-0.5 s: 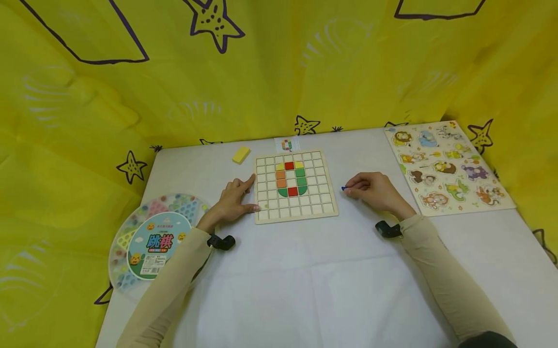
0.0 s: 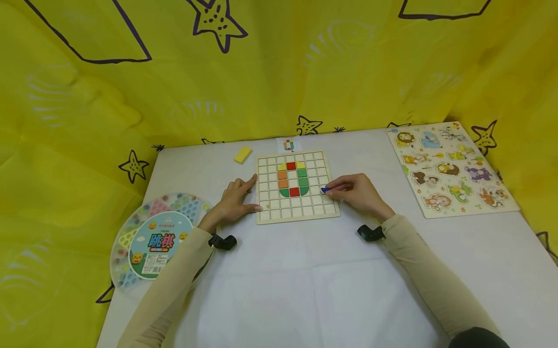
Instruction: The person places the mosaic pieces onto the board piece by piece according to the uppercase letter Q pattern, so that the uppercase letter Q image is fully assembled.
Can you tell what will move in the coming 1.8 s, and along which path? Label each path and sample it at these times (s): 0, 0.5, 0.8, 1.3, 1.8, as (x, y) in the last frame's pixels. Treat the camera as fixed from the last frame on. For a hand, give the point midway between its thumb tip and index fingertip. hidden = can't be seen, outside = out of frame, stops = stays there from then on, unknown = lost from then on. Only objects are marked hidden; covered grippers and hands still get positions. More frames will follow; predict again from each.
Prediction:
small blue mosaic piece: (324, 190) (312, 193) (309, 196) (307, 200) (305, 201)
right hand: (332, 191) (320, 195) (316, 199) (313, 202) (314, 204)

